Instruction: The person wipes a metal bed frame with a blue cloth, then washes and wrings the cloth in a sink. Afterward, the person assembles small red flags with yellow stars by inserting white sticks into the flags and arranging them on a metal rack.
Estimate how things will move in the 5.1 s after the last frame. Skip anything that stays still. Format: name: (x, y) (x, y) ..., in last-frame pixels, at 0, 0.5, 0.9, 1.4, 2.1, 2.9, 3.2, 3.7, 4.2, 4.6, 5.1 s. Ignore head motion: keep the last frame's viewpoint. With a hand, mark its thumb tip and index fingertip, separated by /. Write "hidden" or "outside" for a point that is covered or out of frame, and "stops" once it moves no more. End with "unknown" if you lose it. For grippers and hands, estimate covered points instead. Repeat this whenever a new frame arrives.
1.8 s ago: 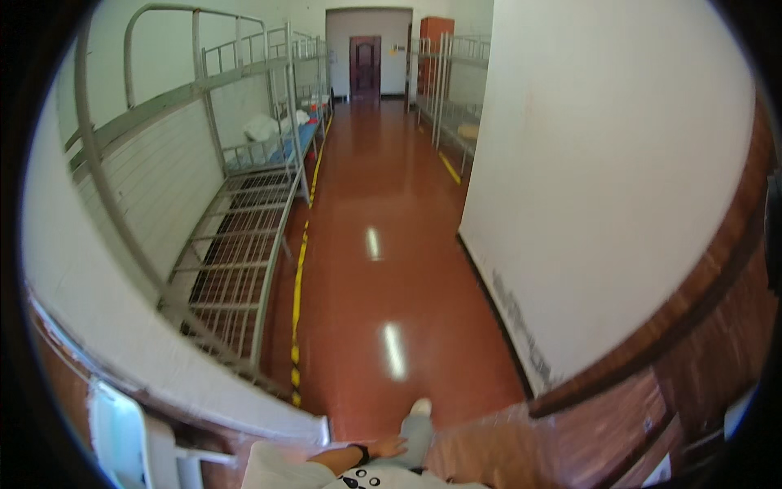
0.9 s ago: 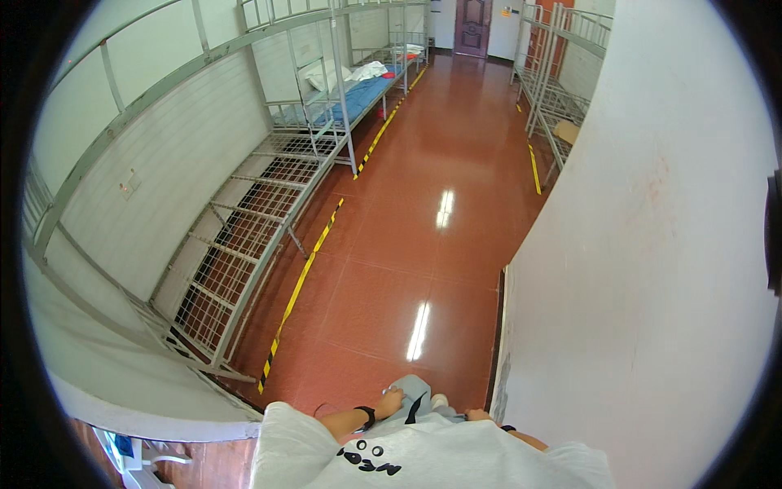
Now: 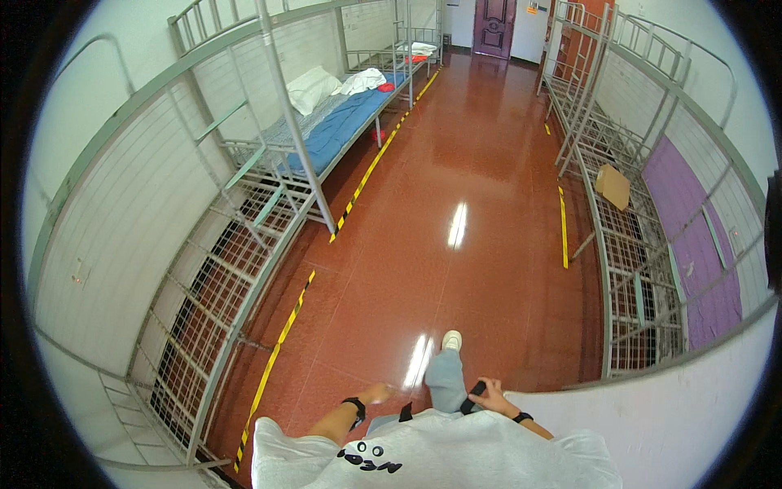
left hand: (393, 386)/(392, 387) (374, 296)/(370, 295) (413, 171)/(403, 174) (463, 116)/(462, 120) (452, 73)/(451, 75) (435, 64)/(434, 66) (433, 64)/(432, 66) (420, 54)/(419, 56) (409, 50)/(408, 52) (393, 50)/(392, 53) (390, 61)/(388, 61)
right hand: (470, 397)/(480, 377) (474, 246)/(474, 247) (506, 185)/(507, 187) (518, 145)/(519, 148) (506, 98)/(506, 100) (465, 56)/(465, 57) (465, 59)/(465, 61) (464, 65)/(466, 69) (447, 57)/(447, 60) (432, 62)/(430, 63) (449, 80)/(450, 83)

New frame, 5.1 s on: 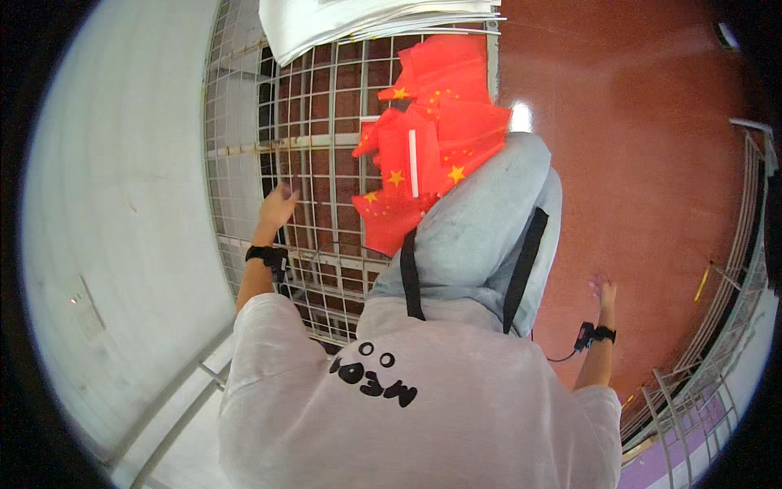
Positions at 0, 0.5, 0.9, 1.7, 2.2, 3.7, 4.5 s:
pile of red flags: (433, 134) (442, 129) (413, 104) (415, 124) stops
small red flag with yellow stars: hidden hidden hidden (354, 105) (365, 104) (331, 151) (304, 129)
white stick with gold tip: hidden hidden hidden hidden (428, 28) (388, 131) (415, 136)
left hand: (300, 198)/(292, 193) (439, 194)/(455, 173) (385, 142)/(388, 120) (357, 120)/(348, 123) (365, 116)/(356, 118) (275, 147)/(286, 145) (300, 153)/(303, 132)
right hand: (599, 277)/(595, 275) (569, 184)/(567, 173) (520, 162)/(518, 152) (445, 31)/(444, 29) (436, 32)/(435, 30) (368, 124)/(371, 114) (390, 133)/(385, 99)

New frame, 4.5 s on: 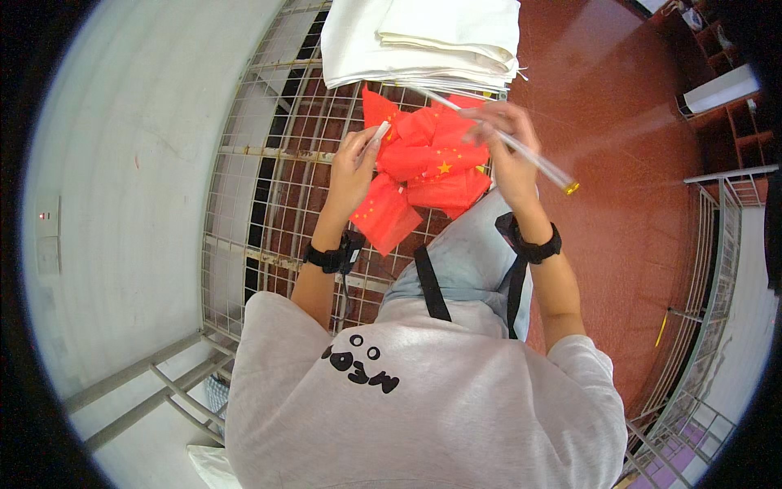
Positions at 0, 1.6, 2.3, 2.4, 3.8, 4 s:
small red flag with yellow stars: (384, 126) (391, 180) (393, 181) (393, 181) (406, 186) (406, 189)
white stick with gold tip: (495, 132) (497, 141) (495, 148) (495, 148) (347, 186) (354, 190)
left hand: (376, 142)/(379, 129) (384, 159)/(390, 150) (391, 167)/(393, 158) (392, 168)/(395, 158) (404, 171)/(399, 154) (405, 179)/(398, 153)
right hand: (482, 127)/(482, 109) (541, 123)/(537, 122) (538, 129)/(534, 128) (537, 129)/(533, 128) (413, 168)/(414, 136) (414, 172)/(414, 159)

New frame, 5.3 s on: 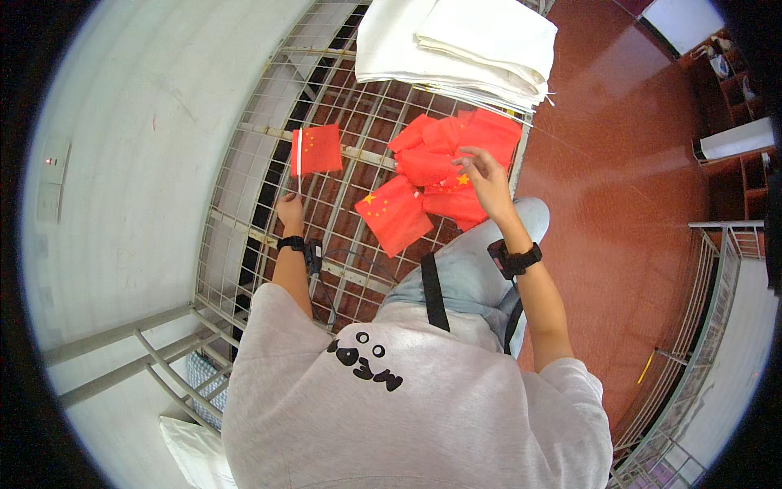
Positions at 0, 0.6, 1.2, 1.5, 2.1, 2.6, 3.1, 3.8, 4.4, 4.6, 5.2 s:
small red flag with yellow stars: (395, 215) (395, 215) (383, 200) (396, 152) (423, 149) (411, 160) (415, 175) (403, 162) (399, 163) (396, 172) (406, 198)
white stick with gold tip: hidden hidden hidden hidden (474, 106) (501, 106) (508, 92) (461, 118) (456, 160) (487, 137) (483, 138)
left hand: (298, 194)/(294, 195) (364, 191)/(356, 184) (360, 187)/(358, 184) (368, 162)/(365, 160) (399, 158)/(390, 157) (382, 167)/(378, 157) (409, 175)/(406, 168) (395, 161)/(387, 145) (375, 155)/(378, 154) (372, 161)/(374, 156) (400, 178)/(404, 175)
right hand: (465, 161)/(462, 151) (464, 164)/(461, 155) (476, 159)/(471, 155) (491, 138)/(491, 138) (517, 128)/(516, 127) (547, 127)/(547, 124) (497, 139)/(496, 133) (425, 168)/(427, 167) (412, 188)/(408, 184) (434, 164)/(432, 161) (437, 160)/(433, 157)

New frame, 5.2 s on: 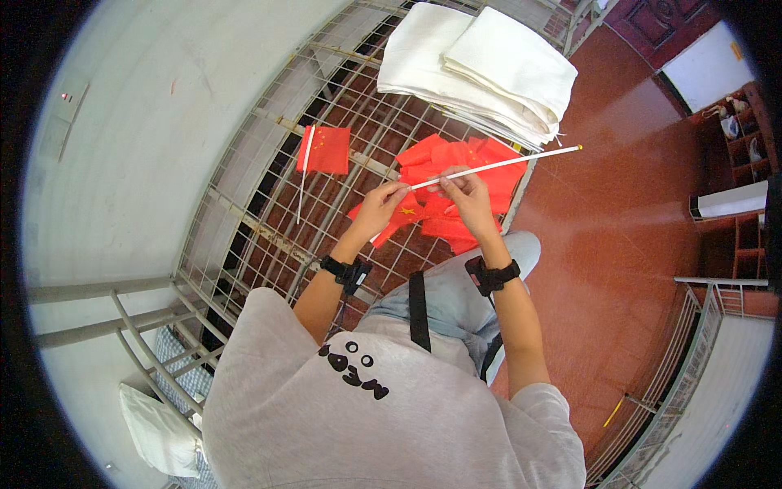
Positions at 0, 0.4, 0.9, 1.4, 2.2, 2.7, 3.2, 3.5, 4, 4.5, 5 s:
small red flag with yellow stars: (409, 210) (418, 213) (421, 213) (421, 205) (410, 183) (324, 168) stops
small red flag with yellow stars: (383, 222) (383, 222) (383, 222) (383, 222) (383, 222) (383, 222) (387, 211) (389, 212) (386, 213) (376, 161) (419, 169)
white stick with gold tip: (492, 165) (497, 163) (502, 164) (460, 167) (371, 166) (291, 188) (298, 190) stops
left hand: (404, 191)/(408, 189) (410, 192)/(413, 189) (415, 192)/(419, 188) (410, 184)/(409, 178) (384, 149)/(384, 141) (294, 148)/(285, 140) (395, 219)/(387, 214) (394, 224)/(388, 220) (388, 227)/(384, 219) (370, 166)/(374, 159) (385, 171)/(389, 142)
right hand: (443, 179)/(440, 176) (445, 181)/(443, 178) (445, 182)/(444, 180) (525, 156)/(551, 147) (438, 189)/(449, 157) (447, 188)/(449, 175) (498, 162)/(498, 160) (513, 148)/(511, 147) (505, 145)/(505, 144) (502, 148)/(504, 143) (473, 167)/(476, 159)

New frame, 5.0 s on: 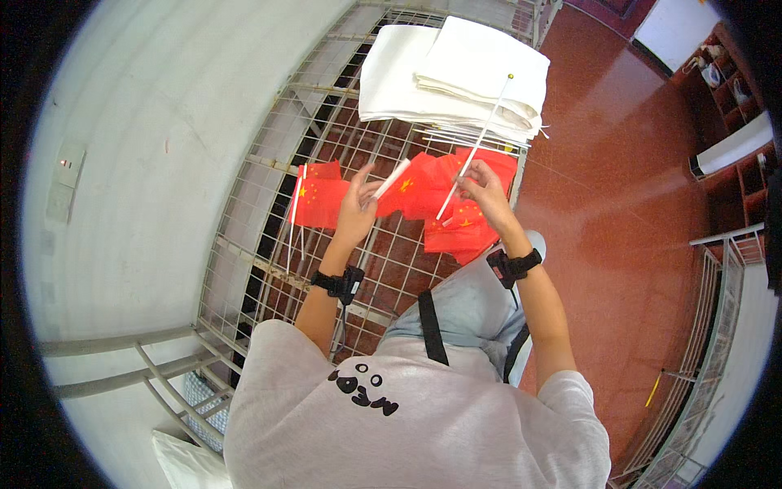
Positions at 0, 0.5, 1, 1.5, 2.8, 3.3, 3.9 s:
small red flag with yellow stars: (406, 191) (417, 219) (418, 218) (422, 219) (442, 203) (419, 200) (327, 191)
white stick with gold tip: (475, 147) (508, 164) (498, 170) (494, 177) (396, 219) (377, 214) (296, 216)
left hand: (377, 198)/(376, 169) (401, 204)/(403, 198) (404, 203)/(404, 199) (412, 207)/(412, 202) (393, 217)/(395, 207) (387, 230)/(384, 222) (309, 236)/(307, 244)
right hand: (460, 178)/(462, 170) (473, 174)/(480, 165) (473, 176)/(479, 169) (446, 196)/(450, 178) (462, 174)/(464, 153) (435, 173)/(429, 165) (441, 182)/(441, 171)

